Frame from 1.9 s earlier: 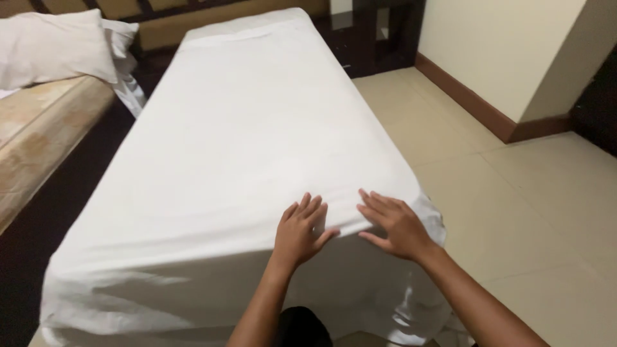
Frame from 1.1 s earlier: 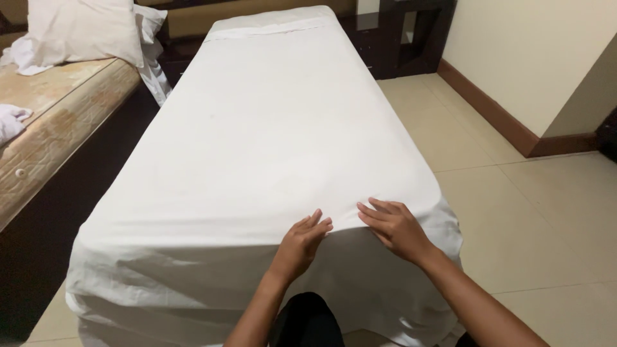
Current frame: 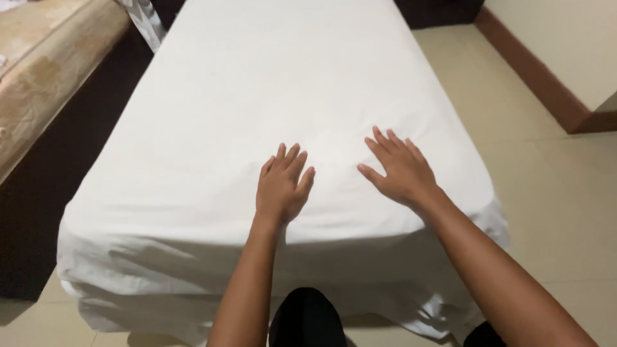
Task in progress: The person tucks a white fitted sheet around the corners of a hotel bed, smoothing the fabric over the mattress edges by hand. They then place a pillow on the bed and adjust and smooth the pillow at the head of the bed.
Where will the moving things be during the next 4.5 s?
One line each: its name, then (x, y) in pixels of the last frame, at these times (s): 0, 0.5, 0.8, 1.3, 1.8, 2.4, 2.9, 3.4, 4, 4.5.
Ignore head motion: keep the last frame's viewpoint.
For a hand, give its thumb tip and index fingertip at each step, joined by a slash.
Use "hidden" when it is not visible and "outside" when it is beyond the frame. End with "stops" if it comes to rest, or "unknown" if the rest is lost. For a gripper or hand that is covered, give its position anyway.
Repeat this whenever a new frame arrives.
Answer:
white flat bed sheet: (280, 135) (273, 128) (274, 109) (276, 114) (276, 115) (278, 109) (298, 50) stops
left hand: (312, 171)/(304, 153) (312, 169)/(299, 144) (317, 164)/(304, 137) (321, 167)/(307, 145) (321, 164)/(308, 145) (332, 161)/(317, 145) (276, 154)/(274, 144) (95, 78)/(102, 67) outside outside
right hand: (359, 167)/(367, 139) (359, 164)/(366, 133) (362, 161)/(370, 125) (364, 157)/(371, 123) (364, 161)/(372, 129) (374, 155)/(380, 121) (360, 147)/(370, 123) (260, 102)/(286, 72) (136, 27)/outside outside

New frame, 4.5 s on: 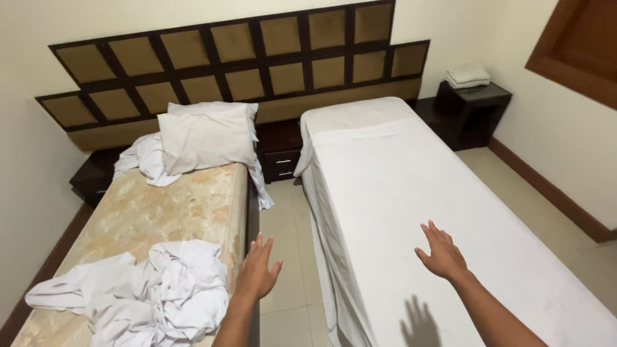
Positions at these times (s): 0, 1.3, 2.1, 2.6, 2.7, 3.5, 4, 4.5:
left hand: (279, 262)/(270, 237) (258, 140)/(259, 126) (284, 105)/(287, 95) (306, 97)/(309, 89) (309, 96)/(313, 89) (324, 93)/(331, 87) (341, 103)/(347, 98) (354, 118)/(360, 115)
right hand: (417, 250)/(423, 224) (351, 162)/(362, 147) (359, 135)/(370, 125) (364, 123)/(376, 115) (364, 122)/(376, 115) (355, 123)/(368, 118) (368, 134)/(380, 130) (373, 141)/(384, 137)

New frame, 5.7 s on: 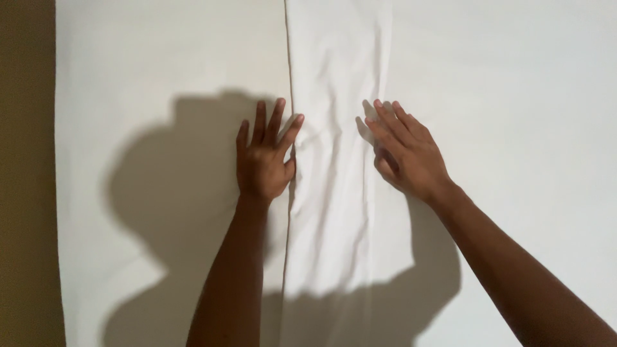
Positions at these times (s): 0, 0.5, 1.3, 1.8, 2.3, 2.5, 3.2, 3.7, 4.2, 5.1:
white flat bed sheet: (453, 173) (450, 177) (451, 170) (454, 161) (457, 150) (456, 150) (455, 181) (447, 179) (449, 171) (429, 136)
left hand: (293, 153)/(301, 115) (293, 164)/(302, 125) (290, 169)/(298, 127) (289, 173)/(295, 131) (295, 177)/(293, 136) (295, 178)/(293, 138) (300, 138)/(302, 93) (286, 145)/(318, 122) (280, 171)/(315, 152) (268, 204)/(297, 183)
right hand: (382, 151)/(366, 120) (366, 181)/(357, 127) (393, 195)/(359, 167) (378, 147)/(359, 105) (405, 134)/(384, 117) (389, 168)/(356, 132) (381, 189)/(344, 173) (391, 196)/(348, 171) (383, 237)/(333, 202) (366, 240)/(315, 225)

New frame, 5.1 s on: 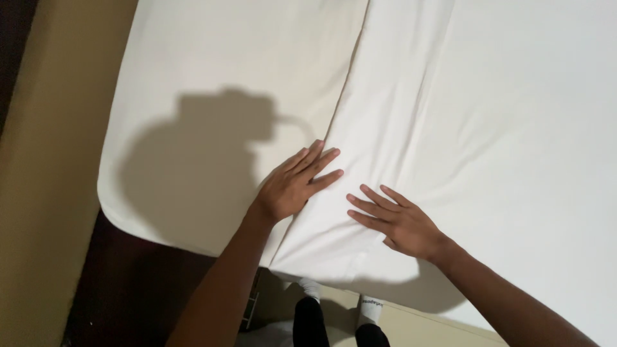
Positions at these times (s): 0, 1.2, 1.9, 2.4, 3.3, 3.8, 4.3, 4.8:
white flat bed sheet: (468, 164) (426, 171) (423, 179) (425, 180) (402, 186) (414, 185) (431, 167) (438, 152)
left hand: (309, 182)/(341, 170) (281, 227)/(265, 211) (280, 233)/(277, 236) (311, 246)/(283, 235) (324, 284)/(287, 272) (294, 267)/(265, 252) (288, 195)/(271, 180) (282, 202)/(274, 201)
right hand: (387, 240)/(347, 212) (357, 252)/(313, 231) (356, 242)/(319, 235) (351, 256)/(319, 245) (344, 263)/(320, 254) (344, 230)/(324, 208) (337, 234)/(330, 197) (344, 227)/(336, 197)

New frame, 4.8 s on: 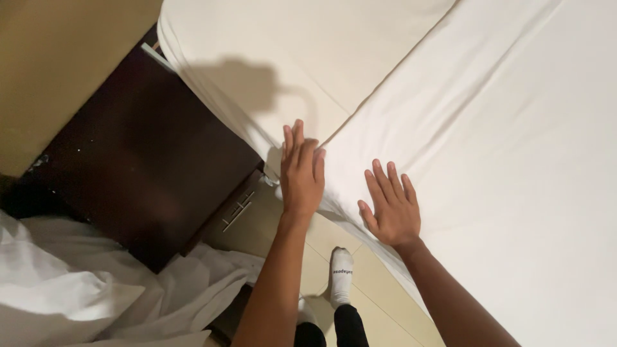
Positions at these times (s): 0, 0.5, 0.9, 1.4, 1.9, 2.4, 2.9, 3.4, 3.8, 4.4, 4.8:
white flat bed sheet: (492, 169) (496, 171) (524, 166) (532, 159) (543, 149) (551, 155) (558, 161) (553, 175) (542, 182) (547, 186) (547, 184)
left hand: (322, 151)/(316, 146) (316, 153)/(314, 151) (385, 136)/(386, 111) (400, 99)/(399, 68) (385, 121)/(391, 85) (390, 123)/(396, 89) (385, 131)/(389, 96) (400, 97)/(401, 70) (421, 81)/(423, 52) (435, 117)/(442, 84) (428, 129)/(439, 99)
right hand: (363, 202)/(369, 172) (367, 201)/(375, 171) (371, 207)/(377, 176) (447, 142)/(452, 120) (452, 153)/(471, 123) (454, 159)/(478, 129) (470, 151)/(489, 126) (454, 159)/(482, 129) (458, 163)/(465, 125) (449, 191)/(433, 144) (432, 195)/(425, 140)

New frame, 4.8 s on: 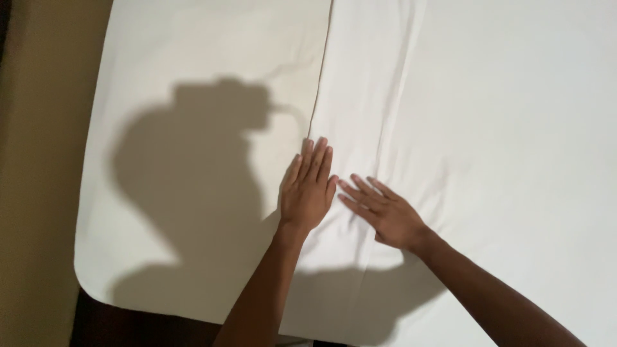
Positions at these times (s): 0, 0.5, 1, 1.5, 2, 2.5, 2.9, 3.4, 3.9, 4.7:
white flat bed sheet: (463, 173) (467, 158) (446, 148) (434, 156) (427, 167) (418, 182) (421, 184) (419, 196) (434, 186) (428, 152)
left hand: (336, 178)/(328, 147) (318, 203)/(302, 178) (305, 224)/(289, 208) (290, 217)/(287, 225) (276, 235)/(273, 243) (282, 245)/(278, 254) (279, 253)/(273, 259) (282, 235)/(266, 216) (302, 224)/(282, 199) (304, 230)/(283, 208)
right hand: (379, 228)/(339, 190) (389, 224)/(344, 200) (377, 223)/(333, 213) (373, 237)/(326, 233) (359, 252)/(314, 250) (356, 255)/(316, 251) (359, 259)/(322, 257) (337, 250)/(312, 240) (343, 254)/(324, 229) (313, 210)/(294, 186)

